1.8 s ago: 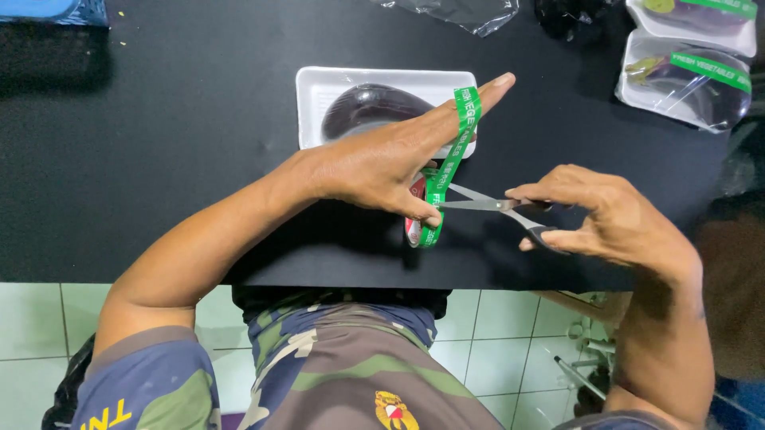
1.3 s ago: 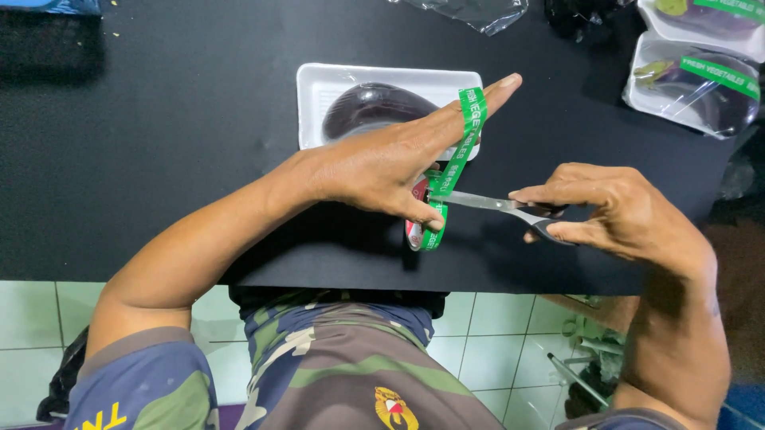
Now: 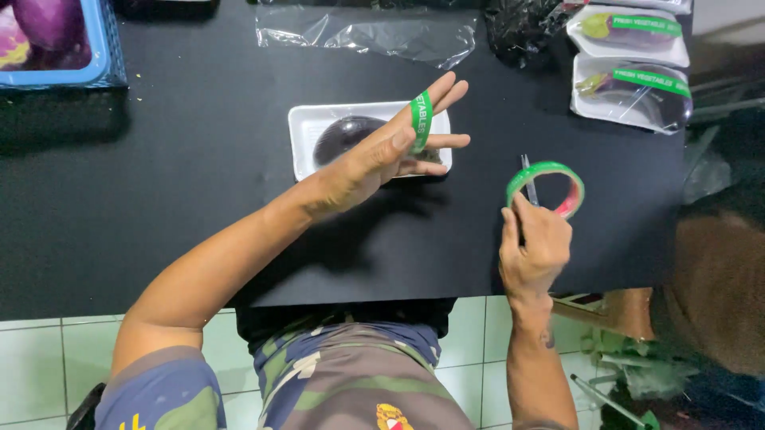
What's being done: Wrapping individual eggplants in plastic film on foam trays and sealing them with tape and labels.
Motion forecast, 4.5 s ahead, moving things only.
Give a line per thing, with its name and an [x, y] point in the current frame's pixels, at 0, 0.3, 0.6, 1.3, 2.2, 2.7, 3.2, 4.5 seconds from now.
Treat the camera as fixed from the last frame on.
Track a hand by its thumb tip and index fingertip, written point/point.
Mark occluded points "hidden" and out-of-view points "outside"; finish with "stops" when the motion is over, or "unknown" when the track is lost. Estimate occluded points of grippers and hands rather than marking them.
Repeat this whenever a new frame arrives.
green tape roll: [545, 192] [529, 187] stops
green label strip: [421, 122] [434, 145] [443, 152] [473, 171] [386, 138] [377, 133] [378, 137] [363, 134]
left hand: [407, 134]/[450, 76] [397, 123]/[472, 97] [431, 150]/[458, 94] [416, 140]/[477, 197] [342, 121]/[338, 125] [337, 122]/[326, 121] [374, 180]/[364, 123] [339, 182]/[311, 118]
right hand: [510, 208]/[517, 197] [474, 193]/[484, 162] [468, 157]/[456, 189] [541, 157]/[529, 190] [429, 138]/[440, 151] [419, 131]/[429, 143] [420, 137]/[430, 146] [372, 181]/[371, 117]

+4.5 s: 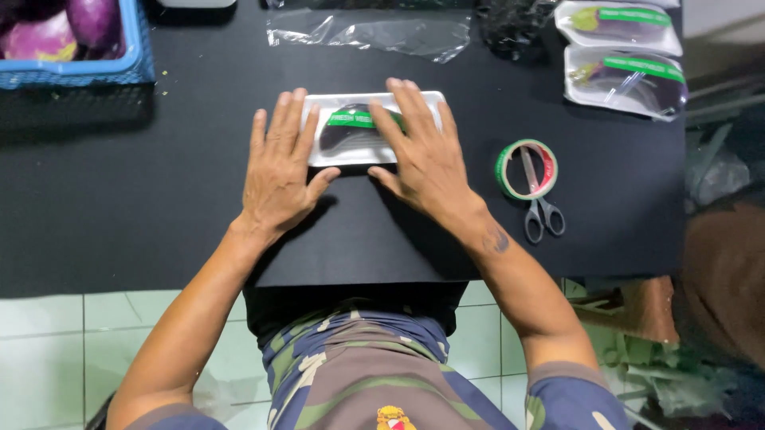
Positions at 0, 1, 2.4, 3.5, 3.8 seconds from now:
wrapped foam tray with eggplant: [372, 129] [625, 142] [615, 139] stops
scissors: [537, 197] [537, 197] [539, 204] [588, 201] [525, 145]
green label strip: [365, 119] [634, 132] [650, 124] stops
left hand: [343, 167]/[317, 106] [335, 159]/[319, 117] [354, 143]/[348, 106] stops
right hand: [375, 169]/[372, 105] [615, 179]/[622, 110] [537, 219]/[547, 213] [579, 208]/[593, 182] [502, 169]/[532, 142]

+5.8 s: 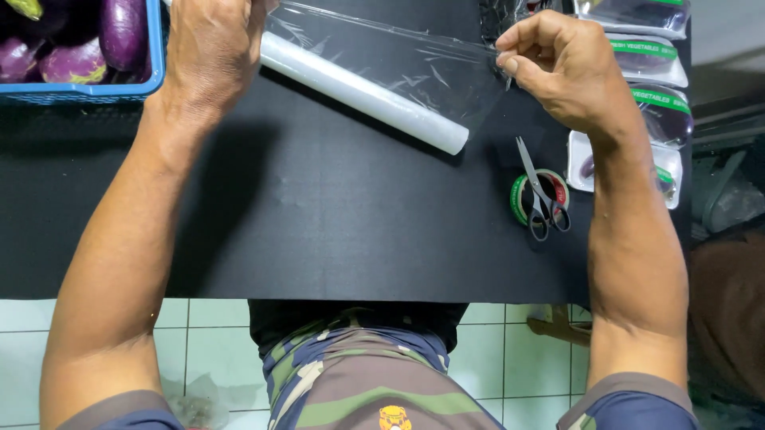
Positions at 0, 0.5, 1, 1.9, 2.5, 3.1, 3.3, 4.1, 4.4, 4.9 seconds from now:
plastic film roll: [362, 93] [363, 91] [374, 70] [366, 207] [366, 255] [366, 257] [366, 257] [365, 189] [369, 178] [373, 177]
right hand: [500, 59]/[501, 49] [506, 54]/[514, 45] [521, 62]/[514, 65] [453, 278]/[447, 280] [455, 295]/[445, 293] [457, 320]/[459, 303] [425, 335]/[423, 303] [341, 186]/[369, 134] [347, 153]/[365, 108] [350, 153]/[368, 113]

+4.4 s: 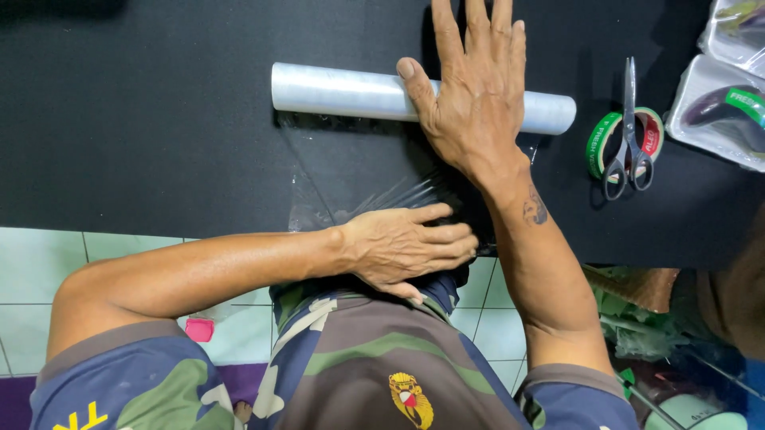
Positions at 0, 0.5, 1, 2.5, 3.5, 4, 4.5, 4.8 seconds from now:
plastic film roll: [422, 99] [427, 99] [428, 85] outside outside outside outside outside
left hand: [423, 306]/[472, 254] [441, 235]/[471, 195] [427, 232]/[447, 184] [432, 174]/[474, 117] [434, 111]/[465, 39] [438, 107]/[486, 27] [452, 20]/outside [450, 25]/outside
right hand: [404, 61]/outside [408, 63]/outside [393, 118]/[446, 44] outside outside unknown

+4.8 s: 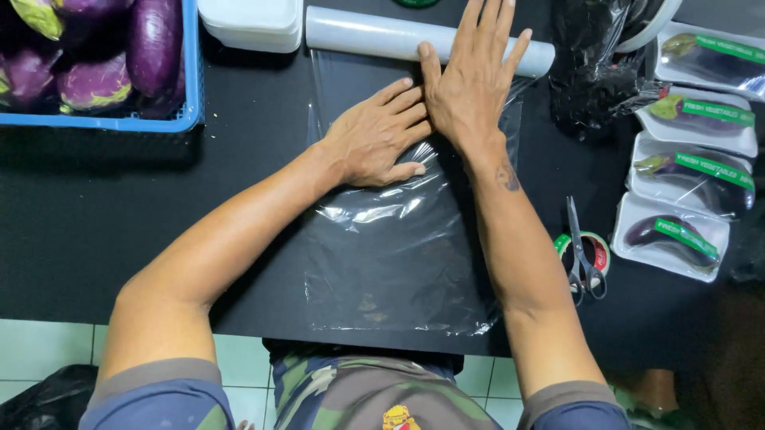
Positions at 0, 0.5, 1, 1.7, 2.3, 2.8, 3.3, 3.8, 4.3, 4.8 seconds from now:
plastic film roll: [429, 42] [430, 12] [433, 11] [423, 42] stops
white foam tray: [251, 11] [251, 11] [251, 11] [251, 11] [251, 11] [251, 11] [251, 11] [251, 11] outside [437, 88]
left hand: [426, 174]/[435, 123] [423, 176]/[448, 119] [421, 178]/[448, 122] [393, 84]/[372, 29] [401, 119]/[391, 72] [404, 172]/[390, 117] [395, 292]/[396, 236] [328, 97]/[297, 60] outside/[238, 0] [277, 113]/[271, 90]
right hand: [424, 44]/outside outside outside [451, 83]/[500, 51] [474, 196]/[514, 154] [439, 301]/[492, 264] [441, 283]/[487, 243] [495, 258]/[524, 194] [501, 225]/[512, 159] [483, 116]/[487, 108]

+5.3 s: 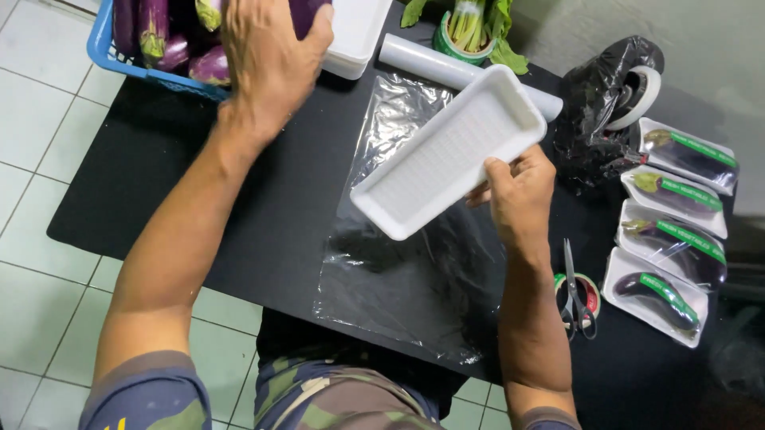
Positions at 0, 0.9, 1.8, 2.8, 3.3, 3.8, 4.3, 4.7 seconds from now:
white foam tray: [448, 152] [286, 210] [293, 222] [371, 252] [409, 246] [409, 247] [411, 246] [414, 242]
purple eggplant: hidden [282, 221] [277, 217] [371, 247] [414, 237] [414, 240] [414, 240] [420, 235]
right hand: [492, 164]/[490, 149] [319, 231]/[311, 201] [323, 324]/[329, 315] [341, 322]/[347, 319] [327, 320]/[334, 321] [339, 330]/[330, 312] [504, 281]/[499, 285] [499, 275]/[494, 281]

